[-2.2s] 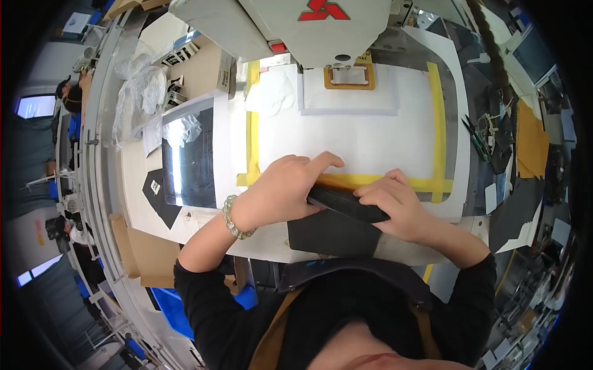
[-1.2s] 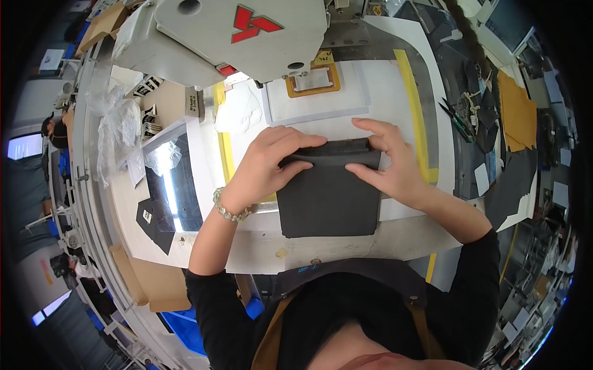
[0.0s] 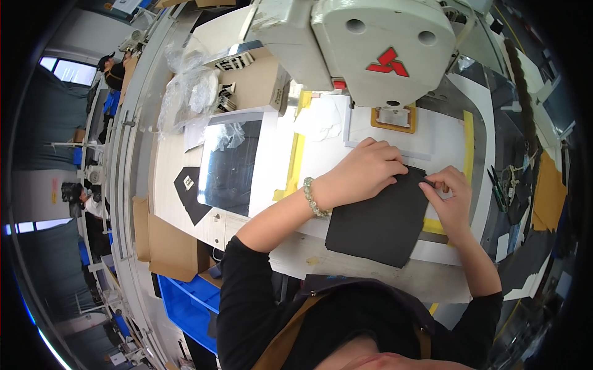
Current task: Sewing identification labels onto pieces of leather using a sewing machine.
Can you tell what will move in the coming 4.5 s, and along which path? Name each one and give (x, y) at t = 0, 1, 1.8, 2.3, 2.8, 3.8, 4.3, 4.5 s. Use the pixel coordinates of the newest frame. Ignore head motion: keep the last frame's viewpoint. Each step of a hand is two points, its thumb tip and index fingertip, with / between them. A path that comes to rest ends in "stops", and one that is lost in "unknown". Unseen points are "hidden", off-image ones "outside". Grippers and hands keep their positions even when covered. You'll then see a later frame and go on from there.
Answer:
stack of black leather pieces: (377, 216) (385, 211) (390, 209) (387, 211) (399, 209) (398, 215) (390, 217) (390, 217)
left hand: (391, 184)/(407, 173) (385, 195)/(414, 169) (376, 196)/(400, 175) (371, 201)/(402, 184) (383, 202)/(413, 177) (389, 178)/(401, 175) (388, 177)/(395, 169) (387, 175)/(395, 169)
right hand: (422, 186)/(429, 182) (418, 198)/(430, 183) (405, 224)/(405, 227) (404, 231)/(404, 233) (417, 211)/(430, 174) (424, 211)/(437, 197) (411, 224)/(407, 204) (410, 221)/(406, 203)

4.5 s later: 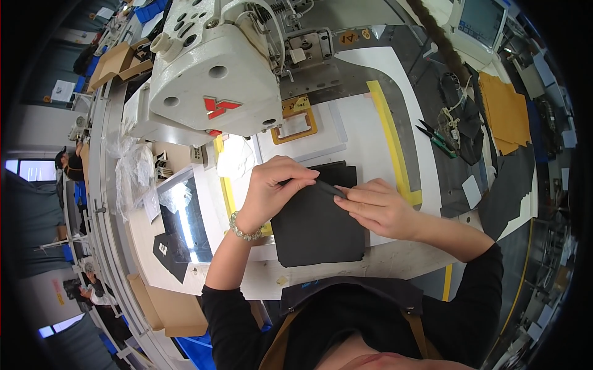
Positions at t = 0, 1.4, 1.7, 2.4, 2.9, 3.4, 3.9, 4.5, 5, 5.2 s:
single black leather piece: (319, 220) (355, 195) (353, 192) (357, 183) (356, 139) (325, 126) (300, 135) (299, 139) stops
left hand: (310, 182)/(314, 173) (320, 239)/(327, 231) (321, 222)/(315, 219) (316, 222)/(322, 216) (314, 181)/(323, 171) (296, 168)/(301, 160) (270, 169)/(275, 157) (270, 168)/(275, 157) (272, 166)/(269, 163) (272, 169)/(269, 163)
right hand: (353, 213)/(336, 201) (389, 205)/(387, 158) (390, 192)/(385, 161) (389, 205)/(385, 147) (392, 156)/(393, 102) (355, 143)/(359, 87) (344, 153)/(328, 142) (344, 152)/(331, 141) stops

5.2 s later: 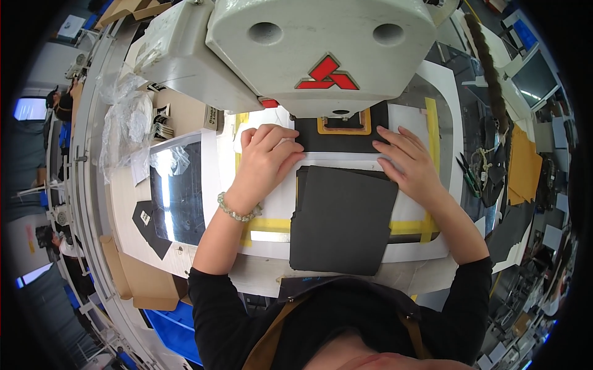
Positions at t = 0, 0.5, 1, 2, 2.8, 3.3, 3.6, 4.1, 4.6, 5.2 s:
single black leather piece: (341, 134) (342, 135) (343, 136) (345, 134) (343, 135) (342, 138) (340, 137) (344, 151) stops
cream brand label: hidden hidden hidden hidden hidden hidden (164, 111) (239, 149) (339, 125) (338, 120)
left hand: (298, 156)/(298, 149) (301, 163)/(295, 157) (301, 163)/(297, 155) (301, 161)/(303, 147) (297, 159)/(300, 147) (224, 118)/(228, 109) (162, 121)/(162, 102) (240, 149)/(239, 142) (326, 142)/(331, 139) (331, 149)/(338, 133)
right hand: (382, 161)/(377, 143) (384, 160)/(379, 141) (384, 162)/(385, 152) (381, 158)/(383, 137) (382, 153)/(384, 137) (387, 155)/(388, 139) (387, 152)/(385, 135) (371, 180)/(377, 164) (357, 134)/(354, 129) (355, 128)/(356, 125)

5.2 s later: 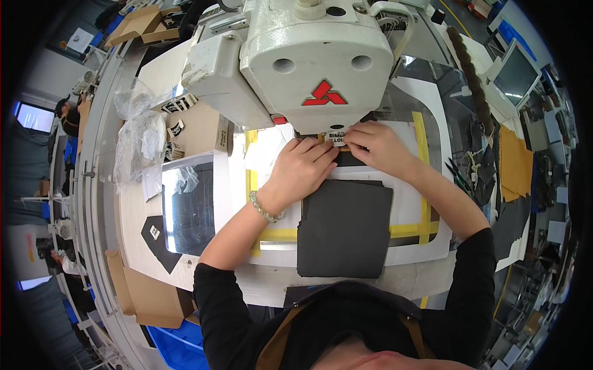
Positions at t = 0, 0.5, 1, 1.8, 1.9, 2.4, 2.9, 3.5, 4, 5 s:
single black leather piece: (345, 157) (345, 157) (345, 157) (341, 155) (342, 153) (350, 156) (345, 142) (340, 143) (332, 154) (333, 152)
cream brand label: (336, 138) (337, 138) (334, 140) (332, 140) (332, 140) (332, 140) (335, 136) (339, 130) (322, 140) (324, 141)
left hand: (331, 164)/(337, 150) (336, 169)/(339, 148) (333, 171)/(323, 134) (314, 155)/(312, 131) (309, 152)/(311, 131) (302, 151)/(310, 133) (297, 142)/(296, 134) (296, 144)/(294, 139) (302, 158)/(315, 144) (309, 157)/(323, 145)
right hand: (351, 145)/(352, 142) (352, 146)/(348, 139) (352, 167)/(339, 144) (351, 164)/(337, 143) (351, 164)/(338, 143) (350, 166)/(337, 146) (345, 146)/(340, 132) (360, 161)/(355, 143) (346, 174)/(343, 157) (344, 176)/(344, 158)

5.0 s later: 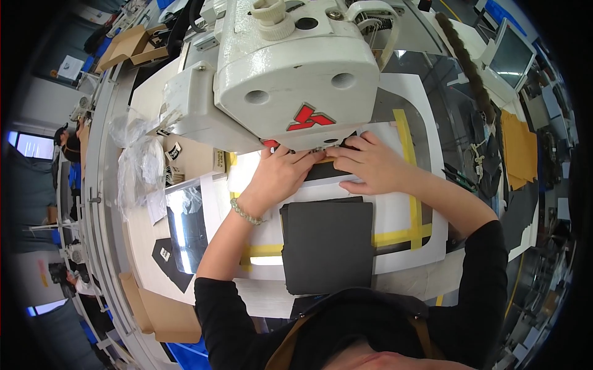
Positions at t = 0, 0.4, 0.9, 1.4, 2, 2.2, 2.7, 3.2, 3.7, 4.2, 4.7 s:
single black leather piece: (324, 168) (323, 170) (318, 155) (315, 154) (340, 155) (340, 154) (341, 166) (324, 246) (321, 250) (318, 253) (287, 247)
cream brand label: (320, 151) (319, 151) hidden hidden (336, 143) (333, 143) (342, 172) (342, 252) (337, 252) (335, 254) (284, 335)
green-handled thread snips: (458, 177) (458, 177) (458, 177) (458, 177) (458, 177) (458, 177) (458, 177) (464, 179) (454, 169) (352, 189) (389, 166)
left hand: (307, 169)/(320, 155) (303, 169)/(318, 157) (291, 158)/(301, 149) (290, 162)/(293, 144) (309, 173)/(312, 169) (313, 171)/(311, 172) (311, 200)/(319, 192) (347, 285)/(357, 280) (345, 282)/(353, 280) (346, 284)/(353, 283) (276, 237)/(257, 249)
right hand: (344, 184)/(342, 165) (342, 187)/(339, 169) (346, 164)/(345, 157) (345, 165)/(351, 159) (366, 172)/(367, 162) (364, 173)/(367, 158) (384, 185)/(376, 182) (445, 189)/(456, 177) (447, 177)/(451, 168) (366, 183)/(338, 177) (396, 168)/(380, 152)

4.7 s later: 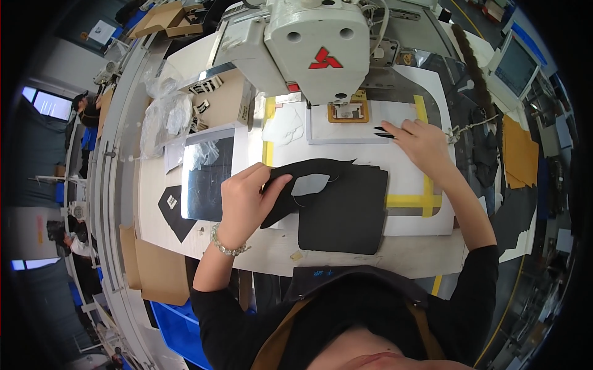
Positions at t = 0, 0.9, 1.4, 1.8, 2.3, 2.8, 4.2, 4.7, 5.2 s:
single black leather piece: (295, 187) (224, 343) hidden hidden hidden hidden hidden hidden hidden
cream brand label: (274, 300) (234, 350) hidden hidden hidden hidden hidden hidden hidden
green-handled thread snips: (393, 133) (433, 144) (441, 147) stops
white backing patch: hidden hidden hidden hidden (278, 115) (349, 150) (343, 161) (343, 143) (356, 137)
left hand: (286, 178)/(267, 186) (212, 340)/(209, 340) (171, 201)/(164, 190) (286, 120)/(291, 111) (282, 123)/(282, 117) (339, 142)/(338, 132) (322, 157)/(325, 156) (319, 150)/(313, 129) (344, 157)/(352, 142)
right hand: (400, 142)/(386, 124) (438, 149)/(433, 129) (442, 151)/(440, 135) (442, 152)/(442, 137) (441, 153)/(441, 138) (361, 161)/(356, 156) (359, 150)/(360, 155) (362, 141)/(362, 145) (369, 151)/(368, 143)

